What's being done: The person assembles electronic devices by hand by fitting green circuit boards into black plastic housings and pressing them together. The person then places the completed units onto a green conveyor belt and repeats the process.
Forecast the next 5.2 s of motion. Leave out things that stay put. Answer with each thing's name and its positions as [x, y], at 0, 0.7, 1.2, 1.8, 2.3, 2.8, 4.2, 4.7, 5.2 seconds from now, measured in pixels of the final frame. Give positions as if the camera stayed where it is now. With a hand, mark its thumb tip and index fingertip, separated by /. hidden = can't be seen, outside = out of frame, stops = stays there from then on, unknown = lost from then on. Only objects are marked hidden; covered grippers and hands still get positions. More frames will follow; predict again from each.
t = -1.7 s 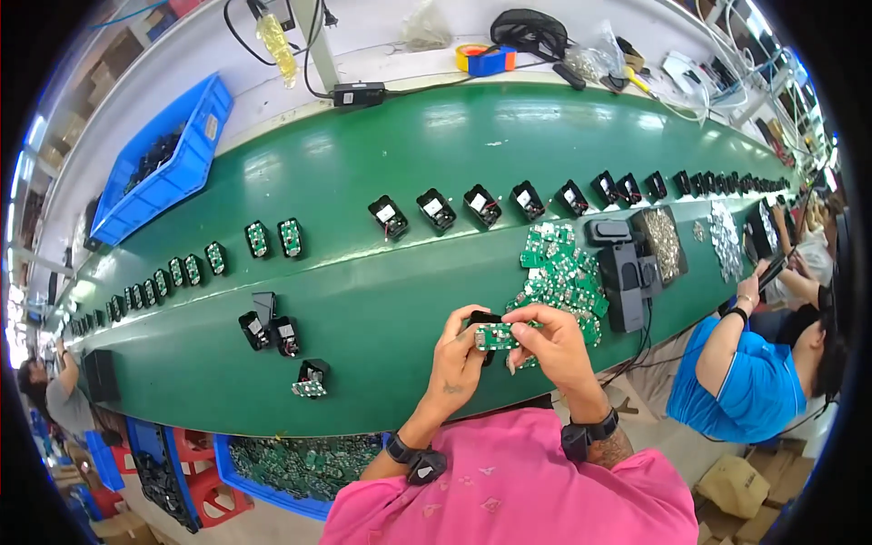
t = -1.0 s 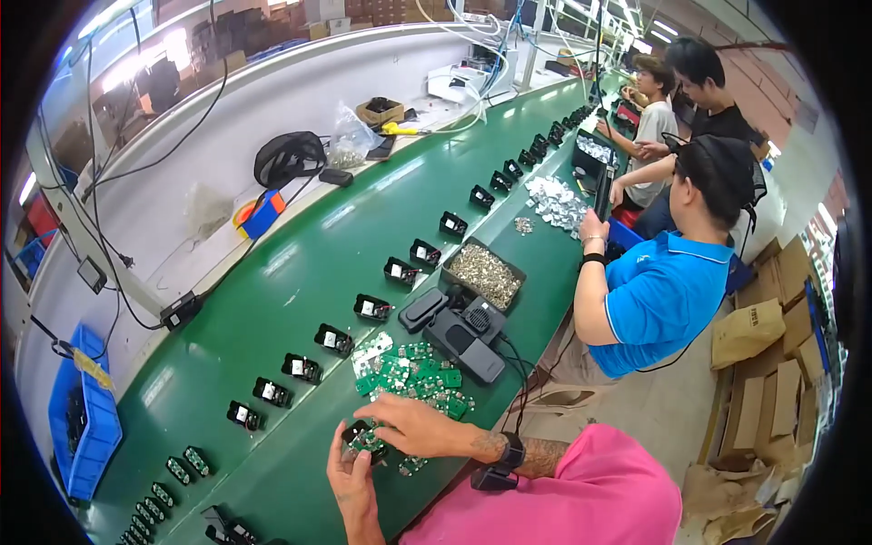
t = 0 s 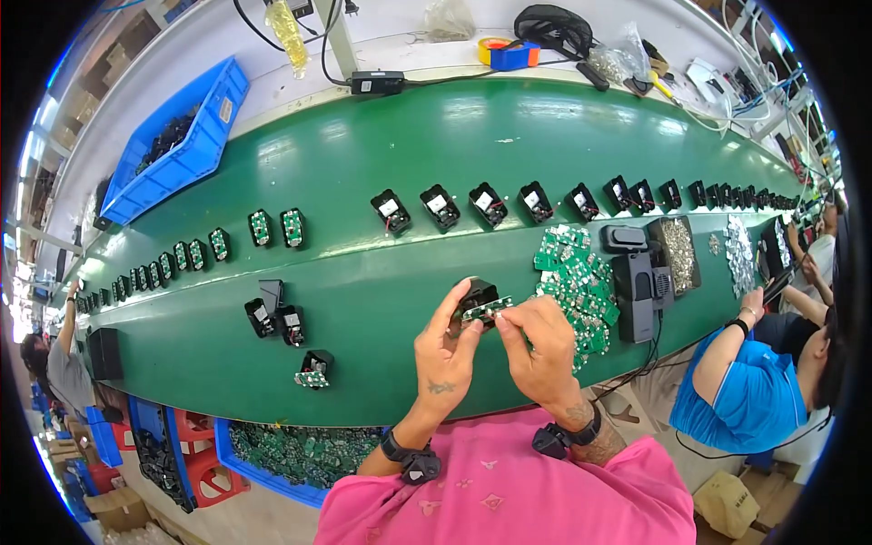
black plastic housing: [476, 300] [495, 309] [504, 315] [503, 313] [496, 306] [486, 305] [467, 312] [450, 306] [316, 223]
green circuit board: [486, 309] [496, 325] [501, 328] [503, 327] [500, 321] [494, 309] [467, 304] [450, 298] [316, 221]
left hand: [478, 325]/[467, 281] [488, 339]/[477, 287] [492, 340]/[494, 290] [492, 340]/[498, 293] [486, 332]/[494, 292] [478, 329]/[460, 280] [458, 305]/[458, 282] [446, 302]/[442, 284] [306, 219]/[299, 206]
right hand: [503, 320]/[506, 316] [513, 337]/[516, 335] [518, 342]/[521, 337] [519, 337]/[523, 339] [510, 326]/[514, 327] [496, 310]/[497, 308] [484, 311]/[483, 291] [459, 298]/[451, 276] [475, 332]/[473, 311]

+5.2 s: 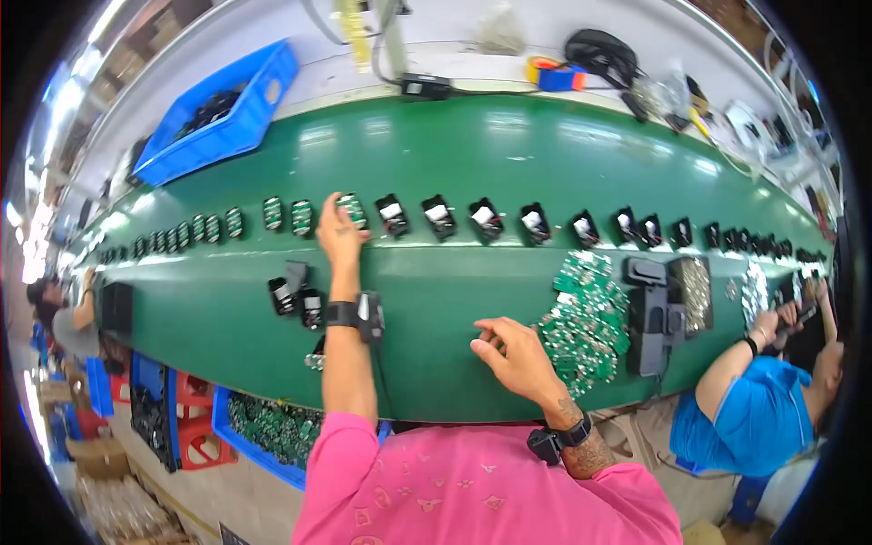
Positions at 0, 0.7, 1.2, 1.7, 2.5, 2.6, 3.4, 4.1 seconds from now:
black plastic housing: [392, 215] [400, 218] [461, 308] [477, 325] [474, 312] [474, 311] [484, 324] [500, 334]
green circuit board: hidden hidden [505, 338] [478, 370] [492, 337] [495, 335] [494, 329] [500, 335]
left hand: [342, 208]/[336, 194] [413, 238]/[389, 198] [448, 319]/[470, 298] [487, 351]/[502, 332] [478, 340]/[488, 332] [477, 340]/[488, 332] [485, 339]/[480, 295] [502, 343]/[497, 305]
right hand: [485, 341]/[487, 321] [574, 282]/[575, 273] [523, 328]/[519, 314] [491, 365]/[480, 348] [510, 337]/[508, 322] [512, 336]/[509, 321] [511, 341]/[512, 319] [515, 334]/[514, 329]

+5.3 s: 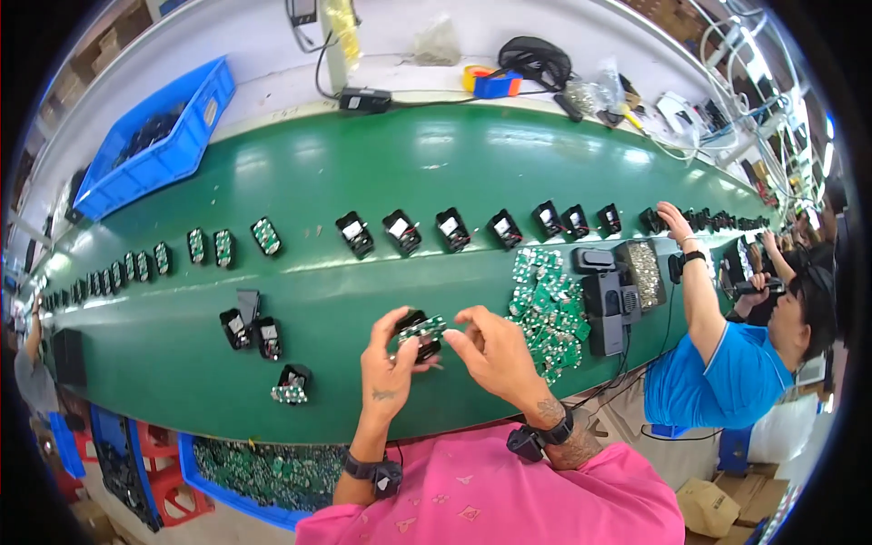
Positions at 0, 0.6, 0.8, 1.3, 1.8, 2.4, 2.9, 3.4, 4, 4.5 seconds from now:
black plastic housing: [266, 237] [266, 237] [266, 237] [266, 237] [266, 237] [266, 237] [266, 237] [261, 251] [243, 231] [236, 235]
green circuit board: [266, 236] [266, 236] [266, 236] [266, 236] [266, 236] [266, 236] [266, 236] [255, 233] [242, 230] [234, 235]
black plastic housing: [417, 335] [428, 337] [427, 345] [399, 354] [371, 351] [301, 266] [284, 236] [230, 253] stops
green circuit board: [421, 331] [447, 333] [435, 362] [400, 357] [370, 351] [302, 264] [267, 258] [230, 252] stops
black housing with fitted circuit board: [223, 247] [223, 247] [223, 247] [223, 247] [223, 247] [223, 247] [223, 247] [223, 247] [223, 247] [208, 238]
left hand: [421, 341]/[412, 310] [432, 359]/[419, 317] [429, 356]/[418, 318] [396, 366]/[388, 325] [372, 342]/[373, 321] [243, 316]/[232, 297] [260, 402]/[259, 395] [274, 395]/[273, 386] [252, 391]/[249, 388] [260, 392]/[258, 392]
right hand: [452, 338]/[459, 335] [452, 329]/[451, 343] [436, 357]/[448, 366] [416, 354]/[431, 364] [389, 346]/[380, 313] [308, 262]/[304, 243] [289, 230]/[275, 201] [272, 272]/[253, 243] [263, 243]/[253, 210] [209, 245]/[212, 227]

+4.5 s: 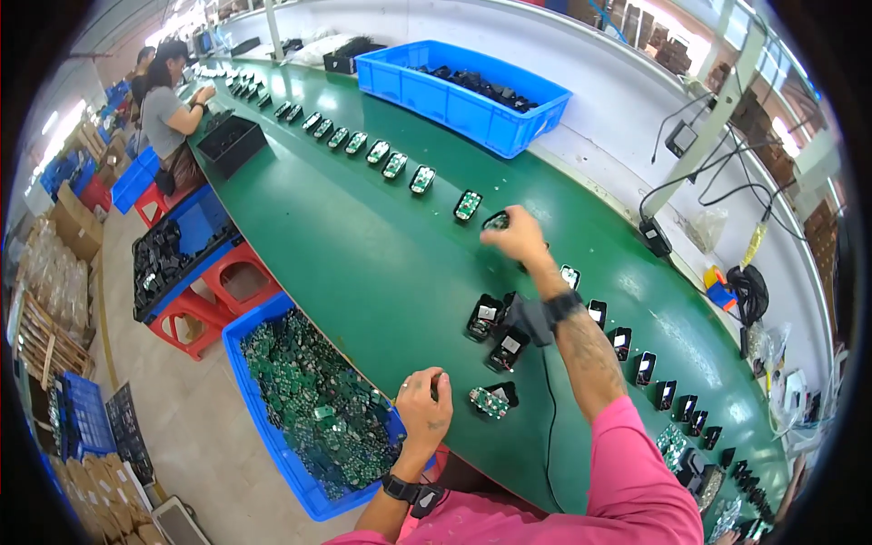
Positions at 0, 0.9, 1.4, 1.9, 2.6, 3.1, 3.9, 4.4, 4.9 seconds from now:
black plastic housing: [595, 315] hidden hidden [586, 314] [527, 365] stops
black plastic housing: [620, 342] [620, 342] [620, 342] [620, 342] [620, 342] [575, 324] [523, 313] stops
black plastic housing: [644, 368] [644, 368] [644, 368] [644, 368] [644, 368] [644, 368] [623, 349] [548, 341] [548, 347]
black housing with protruding circuit board: [493, 399] [493, 399] [493, 399] [493, 399] [482, 395] [442, 345] [451, 348] [437, 355] [480, 386]
left hand: [443, 377]/[438, 374] [441, 378]/[438, 375] [445, 376]/[442, 373] [446, 378]/[441, 372] [483, 403]/[476, 370] [467, 350]/[430, 330] [464, 347]/[437, 330] [449, 355]/[426, 332] [593, 416]/[597, 366]
right hand: [495, 230]/[501, 218] [527, 265]/[538, 220] [528, 263]/[541, 220] [558, 295]/[561, 244] [545, 373]/[557, 320] [571, 342]/[582, 305] [628, 368]/[634, 328] [539, 356]/[551, 327] [632, 452]/[651, 440]

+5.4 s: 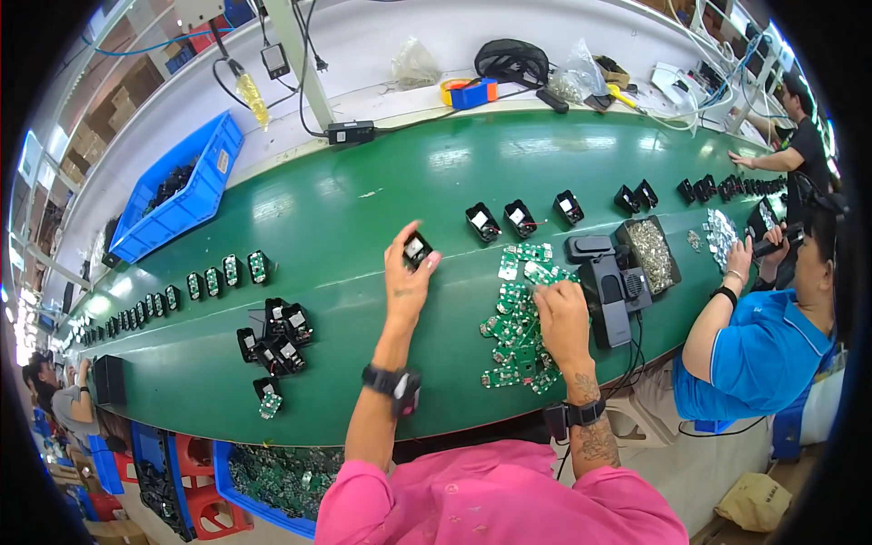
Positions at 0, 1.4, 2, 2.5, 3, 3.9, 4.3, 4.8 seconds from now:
black plastic housing: [416, 251] [443, 381] [452, 377] [447, 373] [442, 367] [419, 363] [433, 367] [451, 369]
green circuit board: [544, 277] [460, 396] [454, 388] [451, 381] [450, 382] [431, 374] [443, 378] [455, 387]
left hand: [437, 259]/[417, 231] [458, 402]/[467, 374] [459, 390]/[452, 353] [456, 387]/[443, 353] [447, 390]/[433, 353] [426, 382]/[409, 350] [437, 387]/[422, 348] [445, 382]/[443, 351]
right hand: [538, 301]/[539, 292] [466, 379]/[468, 379] [463, 389]/[455, 377] [463, 386]/[465, 381] [462, 395]/[466, 393] [454, 380]/[460, 373] [450, 384]/[452, 378] [457, 383]/[466, 388]

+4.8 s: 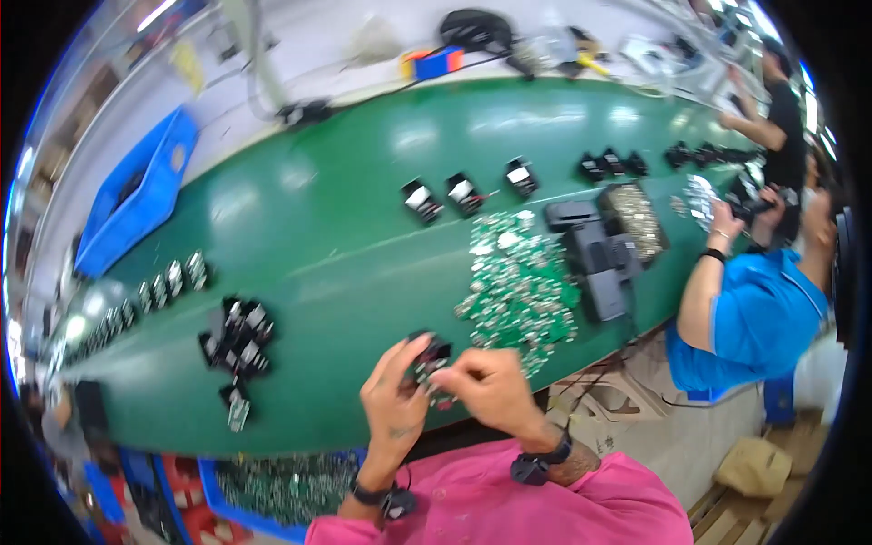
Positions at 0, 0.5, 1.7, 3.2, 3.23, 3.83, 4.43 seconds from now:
black plastic housing: [431, 358] [436, 359] [419, 357] [308, 224] stops
green circuit board: [436, 379] [438, 369] [418, 357] [308, 223] stops
black plastic housing: [421, 200] [421, 200] [421, 200] [370, 261] [371, 261] [396, 273] [404, 273]
left hand: [426, 373]/[420, 338] [418, 374]/[416, 336] [404, 360]/[399, 337] [404, 275]/[403, 244] [405, 278]/[406, 248] [418, 299]/[434, 275] [430, 299]/[412, 246]
right hand: [438, 374]/[449, 380] [445, 373]/[455, 382] [422, 360]/[413, 325] [508, 240]/[511, 216] [500, 240]/[502, 213] [435, 283]/[434, 262] [441, 286]/[443, 265]

